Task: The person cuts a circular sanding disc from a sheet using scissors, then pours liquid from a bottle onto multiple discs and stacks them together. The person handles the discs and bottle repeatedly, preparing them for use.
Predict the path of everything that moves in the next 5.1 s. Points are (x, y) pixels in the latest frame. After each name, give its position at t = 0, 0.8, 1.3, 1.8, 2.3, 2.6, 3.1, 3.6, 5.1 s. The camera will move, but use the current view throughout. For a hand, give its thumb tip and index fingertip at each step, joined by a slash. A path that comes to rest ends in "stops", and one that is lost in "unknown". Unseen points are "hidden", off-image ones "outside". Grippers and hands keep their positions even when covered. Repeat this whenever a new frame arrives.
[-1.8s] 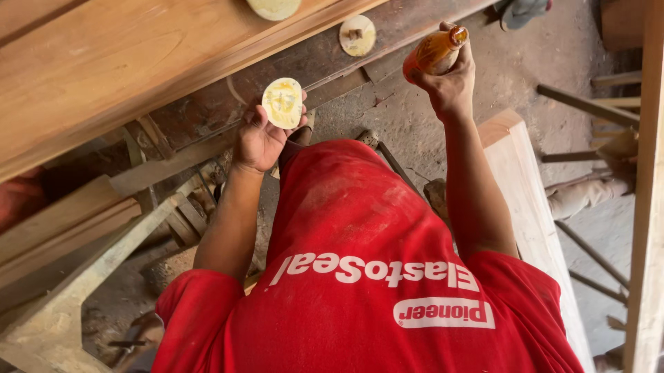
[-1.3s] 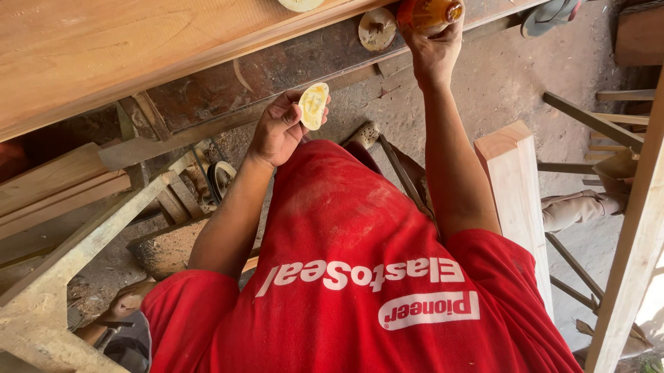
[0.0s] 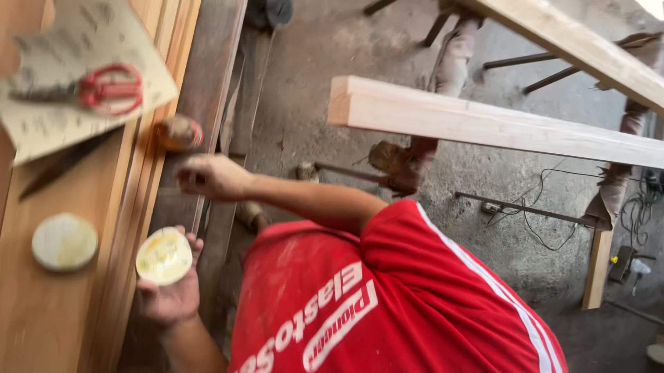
round sandpaper disc: (164, 258) (174, 246) (194, 216) (189, 229) (171, 243) (150, 250) (155, 283) (165, 264) (126, 319)
small round backing pad with spindle: hidden (198, 210) (210, 189) (200, 201) (175, 231) stops
thick round sanding backing pad: (64, 242) (64, 242) (64, 242) (64, 242) (64, 242) (64, 242) (64, 242) (64, 242) (82, 257)
left hand: (141, 291)/(164, 242) (154, 279)/(170, 216) (177, 242)/(193, 192) (167, 255)/(184, 209) (157, 267)/(160, 228) (134, 273)/(144, 234) (139, 306)/(147, 268) (146, 291)/(155, 248) (106, 366)/(119, 286)
right hand: (183, 197)/(178, 185) (212, 200)/(206, 190) (227, 191)/(225, 174) (213, 205)/(208, 187) (208, 192)/(203, 176) (218, 157)/(213, 149) (209, 135)/(203, 126) (201, 125)/(196, 120) (83, 259)/(75, 250)

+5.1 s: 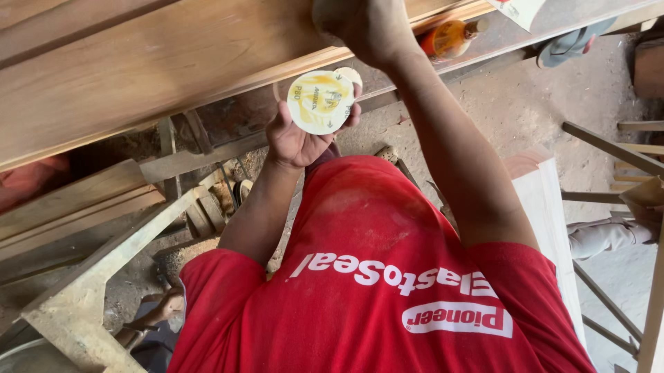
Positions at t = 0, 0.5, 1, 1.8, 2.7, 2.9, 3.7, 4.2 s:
round sandpaper disc: (320, 102) (382, 84) (440, 123) (494, 163) (506, 181) (506, 185) (517, 186) (516, 183)
thick round sanding backing pad: (332, 23) (473, 113) (486, 145) (529, 195) (534, 206) (538, 211) (566, 209) (556, 209)
left hand: (278, 108)/(340, 77) (350, 65)/(393, 72) (430, 108)/(446, 120) (468, 160)/(477, 165) (489, 182)/(511, 176) (488, 182)/(510, 172) (492, 187)/(517, 170) (485, 183)/(507, 173)
right hand: (330, 25)/(336, 13) (512, 112)/(484, 78) (450, 148)/(501, 129) (484, 188)/(533, 170) (488, 197)/(547, 181) (494, 197)/(545, 183) (515, 194)/(565, 184) (501, 196)/(553, 187)

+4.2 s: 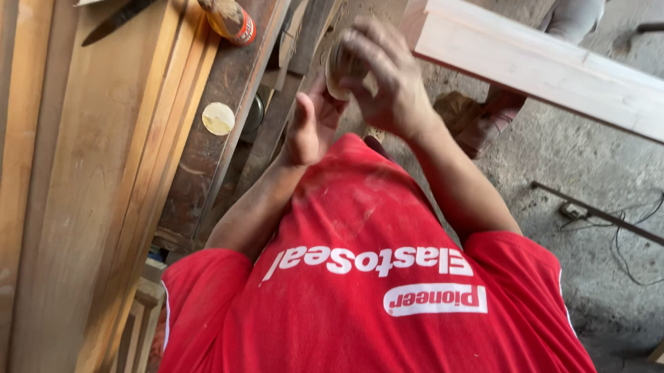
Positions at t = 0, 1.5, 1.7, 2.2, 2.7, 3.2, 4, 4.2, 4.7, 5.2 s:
round sandpaper disc: (334, 70) (371, 43) (390, 57) (390, 56) (378, 56) (383, 47) (363, 59) (357, 62) (342, 83) (259, 71)
thick round sanding backing pad: (349, 64) (383, 43) (397, 58) (421, 42) (398, 56) (397, 47) (385, 45) (391, 38) (356, 38) (259, 42)
left hand: (294, 101)/(341, 64) (357, 90)/(369, 28) (394, 125)/(383, 28) (331, 64)/(386, 36) (333, 61)/(383, 33) (338, 27)/(373, 11) (348, 101)/(361, 34) (332, 99)/(357, 41) (316, 108)/(342, 64) (247, 81)/(262, 55)
right hand: (344, 90)/(345, 46) (375, 68)/(393, 19) (402, 63)/(400, 29) (390, 75)/(417, 23) (387, 72)/(408, 21) (387, 64)/(398, 18) (373, 61)/(396, 14) (369, 60)/(394, 10) (345, 62)/(357, 13) (264, 53)/(257, 20)

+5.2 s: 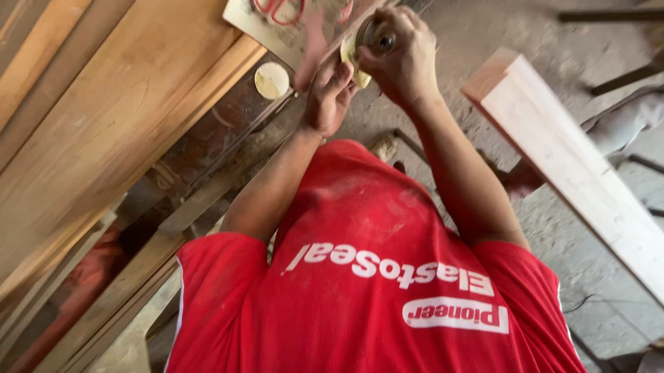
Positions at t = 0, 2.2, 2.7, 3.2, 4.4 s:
amber glass glue bottle: (343, 10) (343, 10) (343, 10) (343, 10) (344, 30)
round sandpaper disc: (354, 62) outside (255, 82) (247, 110) hidden
thick round sanding backing pad: (378, 39) (299, 52) stops
left hand: (342, 67)/(360, 47) outside (240, 112)/(246, 63) (219, 125)/(237, 91) (223, 51)/(222, 31)

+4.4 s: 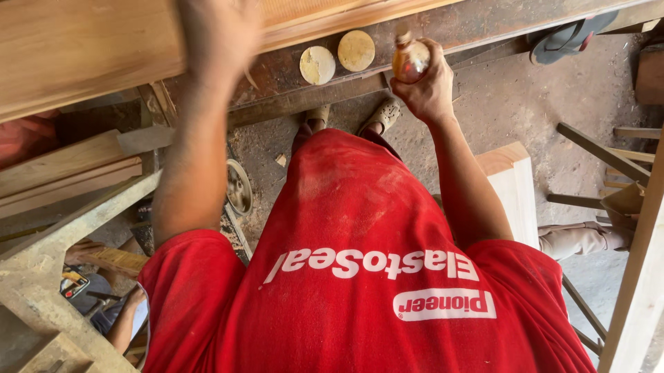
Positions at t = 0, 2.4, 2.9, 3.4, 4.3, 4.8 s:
amber glass glue bottle: (410, 59) (387, 77) (391, 93) (403, 87) (370, 75) (386, 81)
right hand: (397, 79)/(422, 40) (391, 112)/(399, 63) (393, 122)/(402, 74) (396, 119)/(410, 70) (373, 98)/(368, 46) (388, 108)/(397, 53)

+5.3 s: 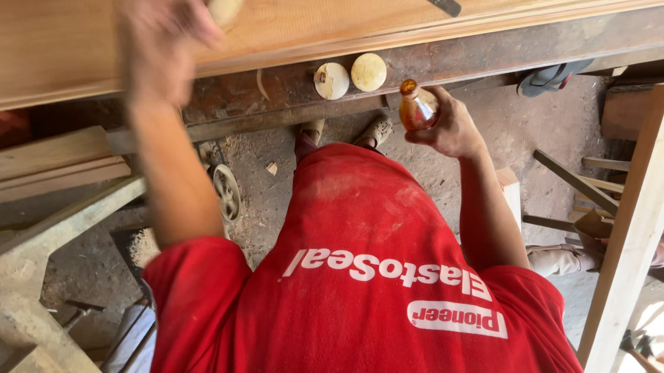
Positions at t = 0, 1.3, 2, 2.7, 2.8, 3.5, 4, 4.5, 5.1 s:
amber glass glue bottle: (417, 108) (480, 134) (463, 120) (463, 112) (464, 112) (480, 111) (482, 110) (485, 109) (488, 110)
round sandpaper disc: hidden (440, 115) (415, 106) (416, 103) (417, 102) (428, 103) (432, 103) stops
right hand: (407, 134)/(419, 89) (496, 167)/(518, 121) (484, 147)/(504, 102) (485, 137)/(505, 90) (486, 136)/(506, 89) (493, 140)/(515, 93) (500, 137)/(518, 92) (506, 137)/(522, 92) (498, 139)/(520, 97)

